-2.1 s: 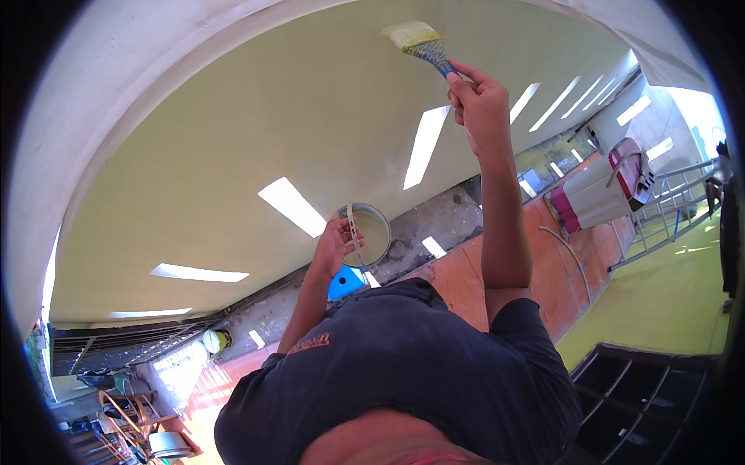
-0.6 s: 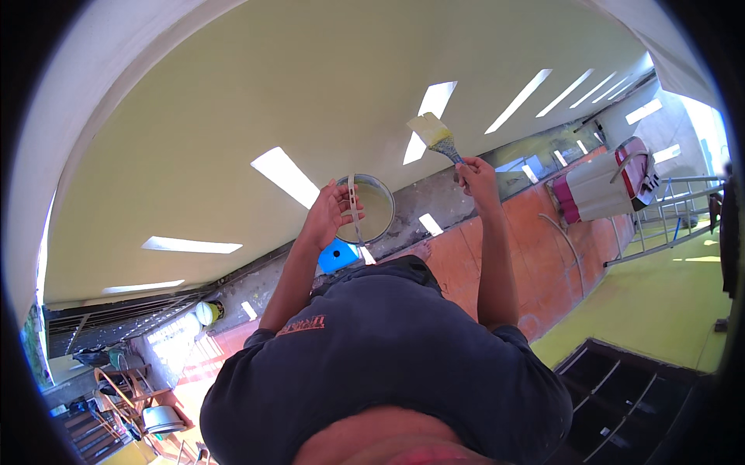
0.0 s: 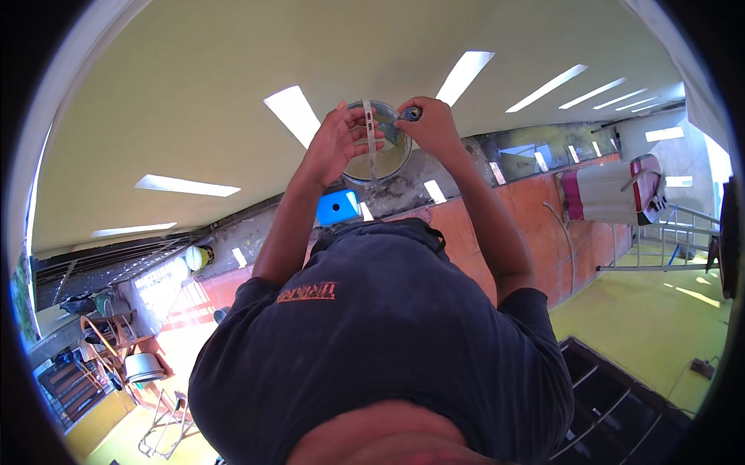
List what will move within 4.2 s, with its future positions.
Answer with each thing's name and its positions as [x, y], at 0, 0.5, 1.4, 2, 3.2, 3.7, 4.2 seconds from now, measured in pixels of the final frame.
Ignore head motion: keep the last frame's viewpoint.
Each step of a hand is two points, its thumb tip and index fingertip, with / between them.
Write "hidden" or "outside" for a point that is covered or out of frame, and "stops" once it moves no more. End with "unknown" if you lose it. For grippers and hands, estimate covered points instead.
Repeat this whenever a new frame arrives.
paintbrush with blue handle: [399, 123] [387, 107] [417, 127] [421, 137] [556, 11] outside outside
small paint bucket with handle: [371, 142] [373, 142] [385, 143] [395, 143] [360, 151] [363, 151] [368, 154]
left hand: [341, 101]/[374, 113] [348, 98]/[385, 110] [363, 101]/[393, 115] [375, 102]/[399, 116] [329, 112]/[354, 124] [327, 117]/[352, 129] [335, 119]/[359, 131]
right hand: [399, 121]/[403, 113] [380, 137]/[382, 123] [418, 122]/[422, 118] [421, 133]/[425, 129] [579, 54]/[573, 46] [585, 38]/[580, 32] [575, 37]/[570, 33]

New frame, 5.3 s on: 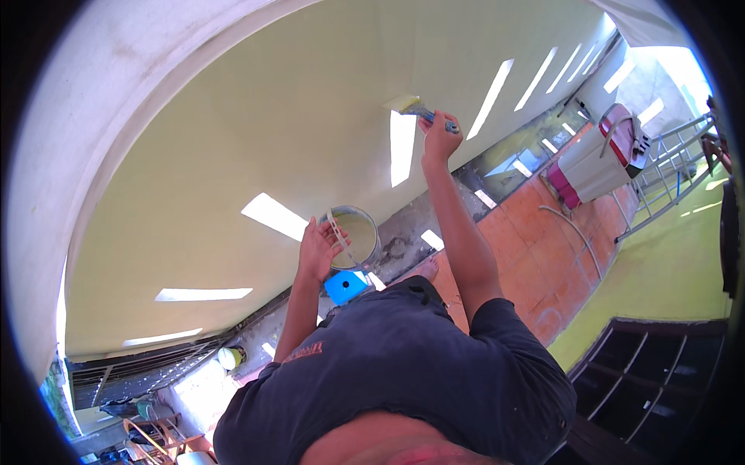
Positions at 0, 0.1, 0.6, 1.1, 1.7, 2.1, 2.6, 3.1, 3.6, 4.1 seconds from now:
paintbrush with blue handle: [419, 110] [424, 69] [415, 127] [420, 86] outside [446, 8] [429, 7] [406, 20] [429, 66] [425, 89]
right hand: [440, 111]/[437, 111] [450, 76]/[446, 76] [433, 128]/[433, 129] [448, 98]/[445, 97] [494, 7]/[487, 4] [484, 23]/[478, 21] [466, 28]/[461, 24] [442, 38]/[439, 37] [452, 70]/[449, 69] [449, 100]/[447, 98]

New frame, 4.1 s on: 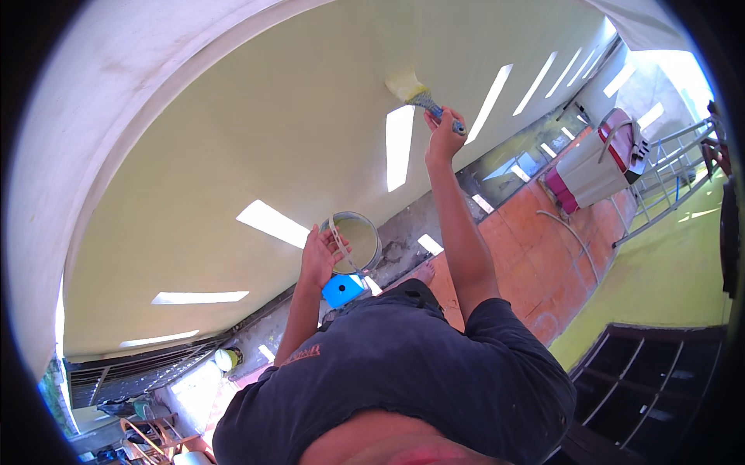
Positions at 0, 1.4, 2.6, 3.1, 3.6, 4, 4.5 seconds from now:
paintbrush with blue handle: [423, 100] [437, 59] [419, 116] [411, 62] [406, 36] [391, 105] [393, 29]
right hand: [446, 111]/[444, 110] [465, 80]/[462, 78] [441, 118]/[439, 118] [442, 78]/[439, 76] [449, 54]/[443, 52] [415, 117]/[411, 115] [435, 46]/[429, 42]

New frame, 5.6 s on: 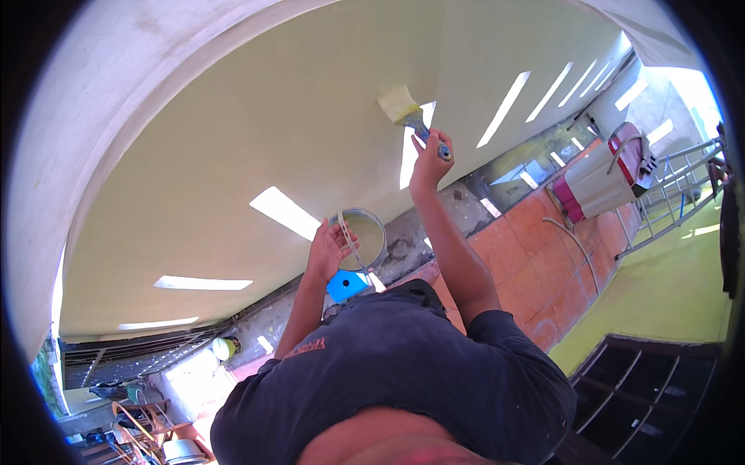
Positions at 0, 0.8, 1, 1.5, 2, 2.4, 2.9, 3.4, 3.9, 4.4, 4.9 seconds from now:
paintbrush with blue handle: [413, 120] [455, 3] [482, 9] [488, 10] [454, 118] [476, 28] [450, 122] [448, 110] [445, 154] hidden hidden
small paint bucket with handle: [355, 239] [357, 236] [358, 236] [358, 236] [361, 237] [362, 239] [359, 239] [366, 235] [390, 210] [425, 200] [439, 196]
left hand: [323, 219]/[347, 224] [327, 214]/[350, 218] [327, 213]/[350, 218] [326, 214]/[350, 219] [330, 216]/[354, 220] [331, 218]/[354, 222] [326, 218]/[351, 222] [333, 212]/[358, 216] [355, 189]/[383, 193] [387, 181]/[414, 174] [403, 175]/[428, 168]
right hand: [434, 133]/[430, 131] [493, 20]/[487, 16] [513, 27]/[508, 23] [519, 33]/[514, 29] [472, 116]/[470, 116] [505, 50]/[502, 47] [469, 127]/[467, 126] [468, 122]/[467, 120] [471, 139]/[466, 142] [408, 205]/[399, 197] [418, 194]/[415, 195]

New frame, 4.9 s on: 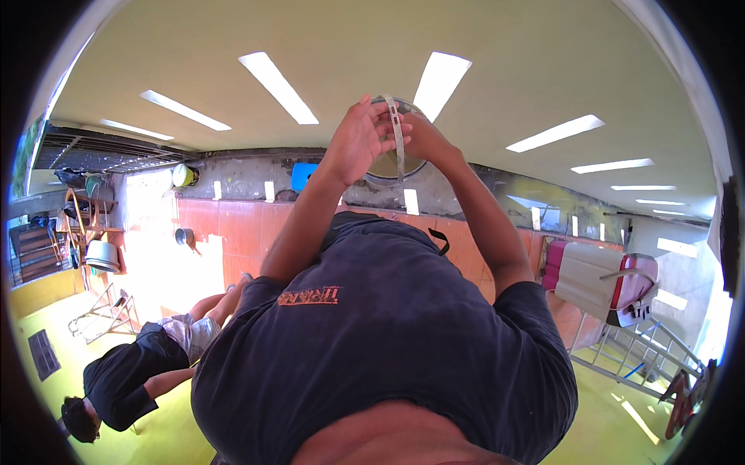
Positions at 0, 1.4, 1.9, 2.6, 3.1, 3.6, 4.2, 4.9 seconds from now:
paintbrush with blue handle: hidden [550, 61] [534, 61] [571, 16] [555, 19] [517, 50] [584, 32] [504, 91]
small paint bucket with handle: [390, 139] [390, 137] [362, 129] [351, 122] [344, 117] [346, 122] [349, 121] [352, 125]
left hand: [362, 95]/[400, 107] [363, 93]/[391, 111] [342, 89]/[366, 110] unknown
right hand: [395, 134]/[393, 133] [573, 102]/[567, 94] [551, 90]/[547, 88] [588, 61]/[586, 57] [582, 57]/[581, 54] [535, 81]/[535, 80] [607, 71]/[603, 67] [518, 111]/[517, 110]

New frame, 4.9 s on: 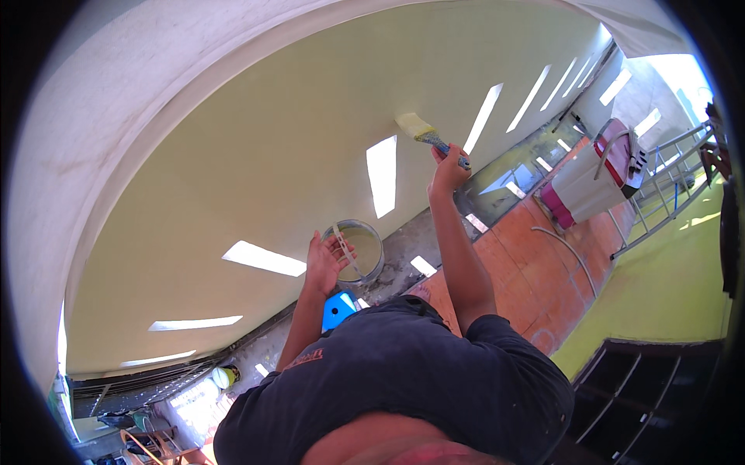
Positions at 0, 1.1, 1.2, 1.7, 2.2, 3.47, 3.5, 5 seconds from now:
paintbrush with blue handle: [432, 138] [435, 67] [434, 71] [424, 147] [425, 60] [422, 37] [416, 36] [447, 70]
small paint bucket with handle: [352, 252] [353, 258] [351, 258] [347, 259] [348, 256] [342, 264] [342, 264] [361, 251]
right hand: [453, 143]/[451, 143] [469, 86]/[465, 84] [467, 92]/[465, 90] [442, 146]/[440, 145] [458, 80]/[454, 77] [465, 59]/[457, 56] [459, 54]/[452, 52] [479, 87]/[473, 86]

